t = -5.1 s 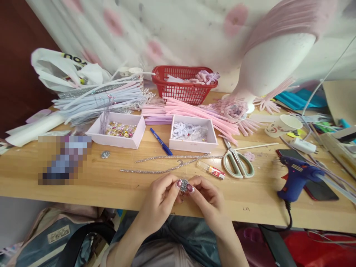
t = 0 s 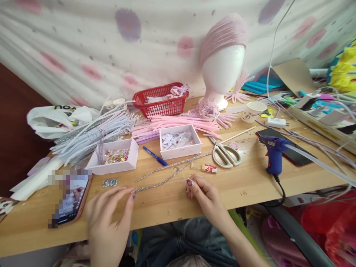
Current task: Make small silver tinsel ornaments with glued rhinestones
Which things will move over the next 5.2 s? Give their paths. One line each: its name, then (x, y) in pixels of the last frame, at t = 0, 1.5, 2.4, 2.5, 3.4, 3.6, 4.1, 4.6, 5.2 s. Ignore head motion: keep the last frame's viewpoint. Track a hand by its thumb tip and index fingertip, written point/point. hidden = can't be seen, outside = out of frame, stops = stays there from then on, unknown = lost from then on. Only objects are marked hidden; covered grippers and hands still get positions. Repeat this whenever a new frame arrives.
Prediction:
silver tinsel pipe cleaner: (166, 180) (171, 206) (175, 191) (175, 194) (178, 192) (176, 194) (172, 179) (172, 183) (152, 104)
right hand: (189, 181)/(192, 198) (201, 177)/(196, 168) (205, 191)/(198, 169) (204, 188)/(197, 169) (180, 185)/(175, 181) (184, 180)/(180, 184) (182, 165)/(177, 172) (185, 168)/(185, 170) (173, 102)/(167, 109)

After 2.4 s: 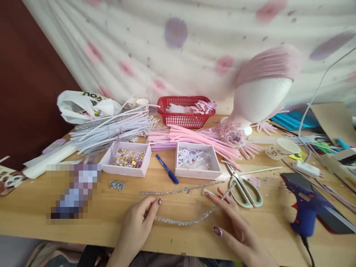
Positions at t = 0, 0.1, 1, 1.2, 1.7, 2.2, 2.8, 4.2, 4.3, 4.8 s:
silver tinsel pipe cleaner: (188, 222) (188, 226) (194, 216) (191, 216) (189, 201) (195, 208) (207, 136) (214, 131) (215, 128) (200, 121)
left hand: (157, 200)/(158, 210) (156, 200)/(159, 209) (187, 211)/(187, 218) (185, 213)/(187, 218) (179, 198)/(182, 199) (183, 210)/(171, 210) (196, 143)/(184, 142) (193, 143)/(190, 142) (193, 142)/(189, 140) (185, 108)/(176, 106)
right hand: (216, 227)/(210, 197) (216, 224)/(210, 197) (193, 217)/(188, 209) (200, 212)/(193, 215) (201, 195)/(193, 200) (207, 203)/(203, 202) (227, 139)/(213, 142) (245, 123)/(224, 129) (246, 122)/(224, 128) (217, 130)/(201, 134)

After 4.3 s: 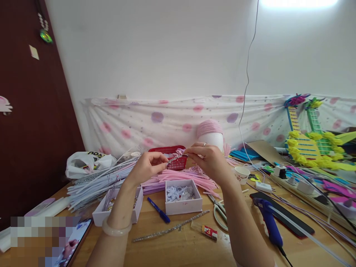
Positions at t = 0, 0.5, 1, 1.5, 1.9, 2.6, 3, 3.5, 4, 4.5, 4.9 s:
silver tinsel pipe cleaner: (177, 157) (169, 154) (168, 149) (173, 161) (171, 161) (163, 155) (170, 154) (178, 163) (177, 161) (174, 156) (168, 153)
left hand: (169, 165)/(167, 166) (162, 150)/(159, 150) (166, 148)/(164, 149) (171, 163)/(170, 165) (171, 168)/(169, 171) (164, 148)/(158, 151) (163, 152)/(161, 155) (172, 174)/(172, 179) (172, 172)/(170, 175) (166, 161)/(163, 162) (163, 151)/(159, 150)
right hand: (187, 153)/(181, 157) (177, 157)/(171, 160) (169, 152)/(169, 155) (178, 159)/(173, 163) (173, 157)/(169, 163) (165, 161)/(159, 165) (178, 155)/(178, 163) (180, 155)/(185, 167) (180, 153)/(187, 166) (184, 151)/(187, 163) (178, 156)/(186, 169)

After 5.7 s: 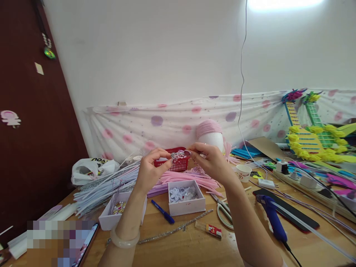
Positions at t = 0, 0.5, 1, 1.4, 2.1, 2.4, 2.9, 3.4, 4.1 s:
silver tinsel pipe cleaner: (180, 154) (178, 165) (177, 168) (175, 164) (174, 155) (165, 156) (168, 153) (176, 154) (178, 165)
left hand: (173, 160)/(172, 158) (173, 168)/(173, 169) (183, 174)/(180, 178) (186, 172)/(184, 177) (170, 155)/(166, 155) (164, 148)/(165, 152) (168, 150)/(163, 152) (171, 151)/(175, 154) (177, 162)/(174, 171)
right hand: (189, 152)/(186, 157) (187, 161)/(183, 168) (178, 161)/(177, 170) (177, 158)/(176, 166) (183, 154)/(179, 160) (171, 160)/(166, 166) (173, 157)/(166, 157) (180, 155)/(177, 158) (181, 171)/(182, 171)

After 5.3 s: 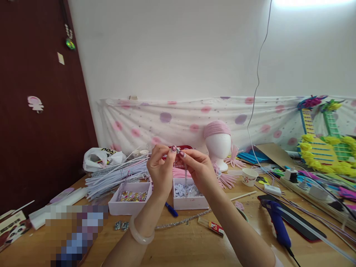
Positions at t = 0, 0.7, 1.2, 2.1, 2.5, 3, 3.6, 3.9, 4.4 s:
silver tinsel pipe cleaner: (179, 151) (185, 151) (185, 153) (188, 151) (189, 171) (190, 192) (184, 182) (183, 176) (217, 156)
left hand: (173, 148)/(177, 158) (180, 149)/(186, 152) (180, 151)/(182, 156) (182, 151)/(188, 152) (188, 170)/(185, 174) (192, 196)/(184, 196) (182, 186)/(179, 189) (183, 180)/(179, 183) (181, 173)/(175, 178)
right hand: (180, 154)/(178, 154) (186, 154)/(186, 158) (186, 156)/(184, 158) (189, 155)/(189, 158) (188, 175)/(189, 179) (191, 192)/(190, 196) (186, 177)/(182, 185) (185, 172)/(182, 179) (184, 164)/(180, 173)

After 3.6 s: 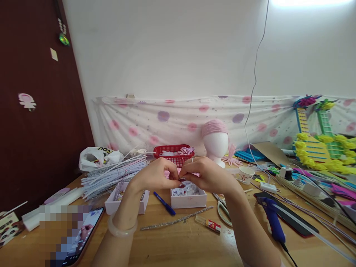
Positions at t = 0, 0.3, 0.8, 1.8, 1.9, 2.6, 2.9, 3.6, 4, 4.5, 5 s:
silver tinsel pipe cleaner: (181, 180) (181, 175) (214, 155) (186, 173) (182, 174) (186, 172) (180, 175) (177, 169) (185, 166) (177, 175) (189, 170)
left hand: (179, 184)/(176, 187) (180, 178)/(176, 181) (178, 172)/(173, 177) (176, 147)/(173, 151) (175, 147)/(171, 150) (177, 148)/(176, 152) (172, 147)/(173, 151) (171, 146)/(175, 147) (184, 167)/(186, 167) (175, 174)/(177, 180) (174, 157)/(170, 157)
right hand: (183, 175)/(179, 183) (183, 171)/(179, 178) (181, 163)/(178, 171) (174, 157)/(172, 158) (173, 156)/(170, 156) (180, 152)/(178, 154) (175, 152)/(173, 153) (177, 152)/(174, 152) (186, 166)/(187, 170) (181, 172)/(177, 176) (184, 165)/(182, 169)

